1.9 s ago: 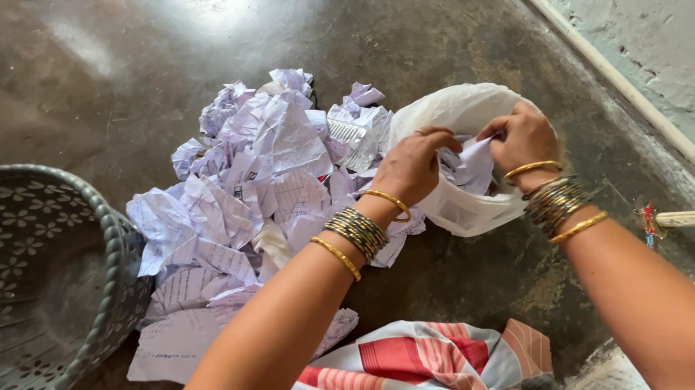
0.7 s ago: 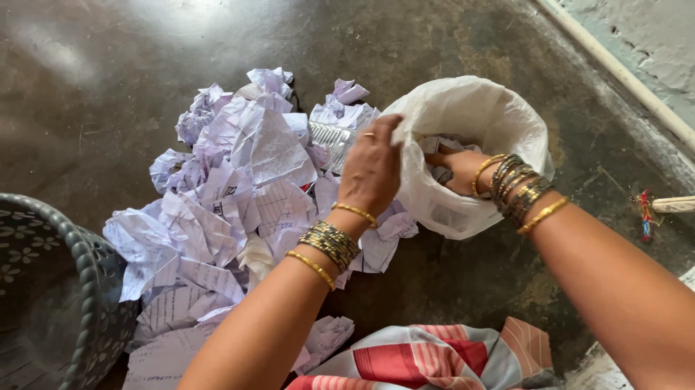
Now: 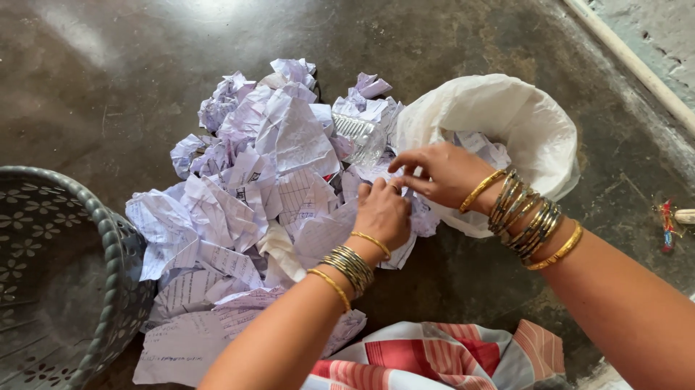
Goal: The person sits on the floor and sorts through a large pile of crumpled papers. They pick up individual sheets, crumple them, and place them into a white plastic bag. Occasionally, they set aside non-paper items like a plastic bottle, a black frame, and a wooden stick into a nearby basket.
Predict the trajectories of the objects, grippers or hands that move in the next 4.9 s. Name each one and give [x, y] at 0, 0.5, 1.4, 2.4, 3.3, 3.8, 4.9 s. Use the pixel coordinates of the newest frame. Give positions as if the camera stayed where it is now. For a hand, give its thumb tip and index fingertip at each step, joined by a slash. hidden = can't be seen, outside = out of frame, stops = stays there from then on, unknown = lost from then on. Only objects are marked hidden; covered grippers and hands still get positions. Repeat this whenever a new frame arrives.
crumpled white paper wad: [393, 180] [407, 155] [463, 153] [469, 147] hidden hidden hidden
handwritten paper sheet: [400, 251] [400, 251] [400, 251] [400, 251] [413, 151] [453, 126] [465, 130]
left hand: [403, 219]/[403, 213] [393, 130]/[399, 132] [433, 176]/[439, 130] [394, 222]/[381, 203] [390, 81]/[394, 80] [439, 114]/[438, 103] [456, 143]/[434, 123]
right hand: [400, 182]/[392, 169] [388, 185]/[380, 119] [462, 160]/[461, 133] [459, 172]/[472, 180] [404, 151]/[405, 92] [464, 111]/[449, 96] [467, 150]/[452, 132]

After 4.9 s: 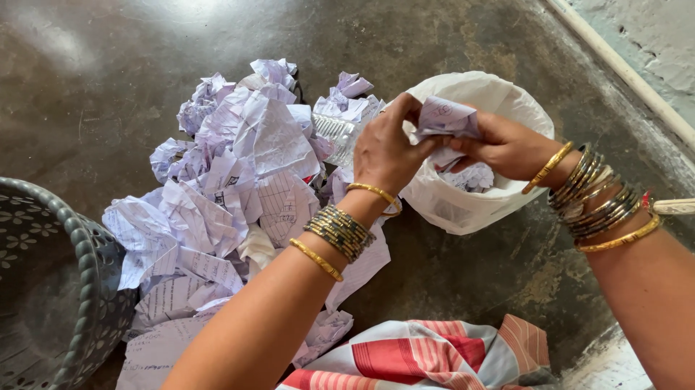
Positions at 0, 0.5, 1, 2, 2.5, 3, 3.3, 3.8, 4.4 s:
handwritten paper sheet: [446, 125] [457, 147] [449, 147] hidden hidden hidden hidden hidden hidden
clear plastic bottle with green cap: [337, 135] [337, 135] [337, 135] [364, 145] [350, 145] [340, 132] [344, 117] [255, 77] [52, 134]
left hand: [439, 137]/[417, 118] [444, 176]/[432, 120] [444, 179]/[430, 120] [362, 166]/[363, 145] [338, 168]/[330, 139] [331, 177]/[326, 132] [319, 184]/[307, 132] [263, 179]/[218, 124] [75, 265]/outside
right hand: [451, 144]/[436, 126] [477, 140]/[465, 127] [452, 182]/[442, 172] [374, 156]/[380, 132] [357, 173]/[363, 135] [343, 165]/[341, 113] [346, 136]/[350, 81] [213, 67]/outside outside

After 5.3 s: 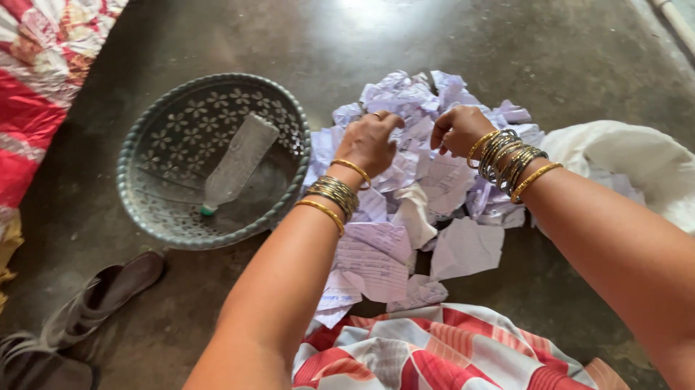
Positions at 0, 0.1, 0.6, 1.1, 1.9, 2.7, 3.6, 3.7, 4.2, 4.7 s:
clear plastic bottle with pink label: hidden hidden hidden hidden hidden [435, 159] [433, 108] [444, 89] [357, 63] [275, 136]
left hand: [389, 141]/[400, 125] [410, 152]/[423, 135] [450, 189]/[446, 164] [433, 190]/[425, 183] [398, 202]/[427, 160] [399, 207]/[420, 179] [399, 205]/[413, 167] [394, 183]/[410, 153] [339, 121]/[341, 104] [186, 130]/[191, 122]
right hand: [448, 140]/[433, 148] [462, 156]/[446, 166] [458, 190]/[449, 179] [445, 172]/[450, 172] [445, 165]/[452, 169] [427, 181]/[453, 162] [455, 159]/[465, 135] [456, 145]/[470, 116] [376, 121]/[394, 55] [318, 155]/[289, 120]

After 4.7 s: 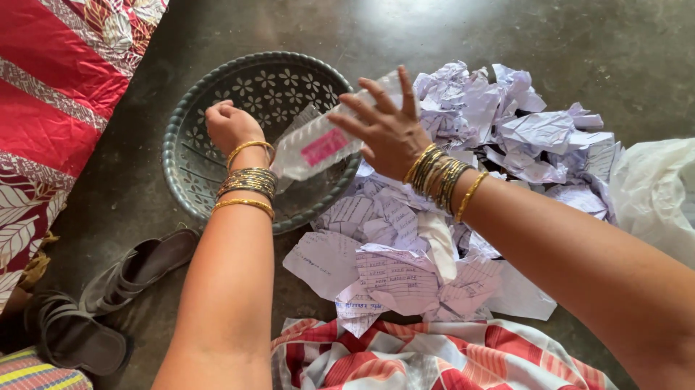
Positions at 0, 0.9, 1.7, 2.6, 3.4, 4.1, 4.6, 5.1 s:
clear plastic bottle with pink label: [331, 135] [310, 136] stops
black plastic frame: [495, 212] [495, 212] [481, 203] [485, 123] [382, 91] [248, 159] [234, 163] [234, 163]
left hand: [226, 112]/[231, 105] [344, 100]/[328, 90] [393, 115]/[398, 86] [476, 147]/[470, 95] [336, 42]/[337, 73] [207, 86]/[202, 93] [382, 76]/[372, 62] [457, 179]/[466, 156]
right hand: [357, 151]/[333, 112] [478, 148]/[471, 142] [486, 184]/[480, 180] [503, 93]/[519, 99] [473, 57]/[455, 61] [425, 119]/[418, 116] [484, 137]/[477, 134] [456, 197]/[455, 186]

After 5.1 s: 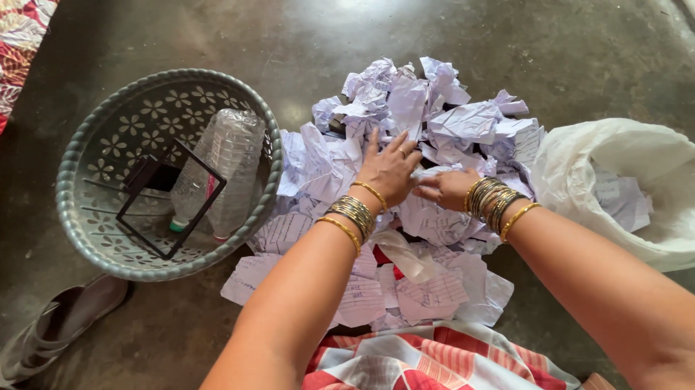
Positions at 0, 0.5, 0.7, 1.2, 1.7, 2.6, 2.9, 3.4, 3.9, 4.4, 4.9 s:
flat wooden stick: hidden hidden hidden [440, 176] [440, 176] [440, 176] [445, 169] [467, 155] [470, 116] [302, 139] [216, 140]
left hand: [415, 177]/[421, 153] [418, 218]/[415, 206] [421, 216]/[414, 216] [420, 222]/[432, 236] [424, 192]/[435, 191] [415, 195]/[429, 196] [413, 193]/[425, 194] [412, 194]/[426, 193] [393, 151]/[374, 107] [261, 153]/[246, 147] [213, 201]/[177, 189]
right hand: [418, 195]/[417, 183] [445, 165]/[436, 164] [447, 177]/[429, 160] [457, 186]/[458, 176] [453, 196]/[447, 176] [447, 199]/[464, 182] [461, 195]/[470, 187] [530, 169]/[522, 154] [555, 110]/[545, 91] [482, 103]/[429, 89] [429, 133]/[404, 117]

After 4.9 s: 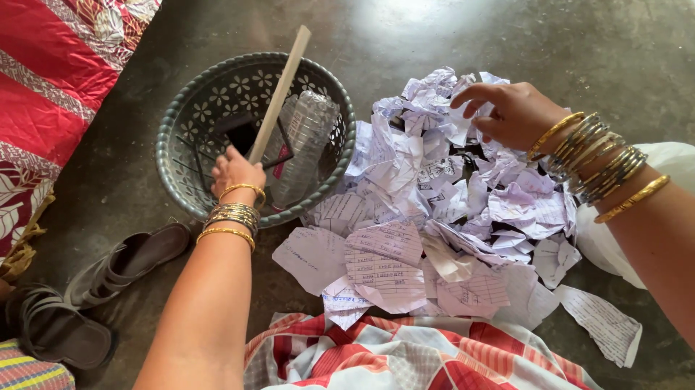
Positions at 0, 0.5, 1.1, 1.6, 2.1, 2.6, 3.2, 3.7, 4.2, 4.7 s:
flat wooden stick: [274, 108] [259, 107] stops
small brownish paper scrap: hidden hidden [494, 193] [643, 183] [648, 202] [648, 202] [648, 202] [648, 202] [648, 202] hidden
green circuit board with wires: hidden hidden hidden [457, 145] [457, 145] [457, 145] [457, 145] [457, 145] [504, 153] [548, 102]
left hand: [261, 164]/[231, 148] [355, 121]/[349, 97] [480, 183]/[485, 170] [523, 184]/[532, 182] [499, 214]/[513, 212] [467, 200]/[476, 182] [453, 167]/[472, 151] [449, 188]/[449, 173] [448, 174]/[447, 151] [436, 165]/[461, 161]
right hand: [477, 121]/[455, 104] [490, 149]/[473, 135] [489, 190]/[482, 175] [642, 172]/[627, 167] [536, 209]/[522, 208] [527, 220]/[517, 187] [487, 213]/[476, 187] [495, 215]/[476, 194] [503, 157]/[500, 142] [556, 102]/[557, 76]

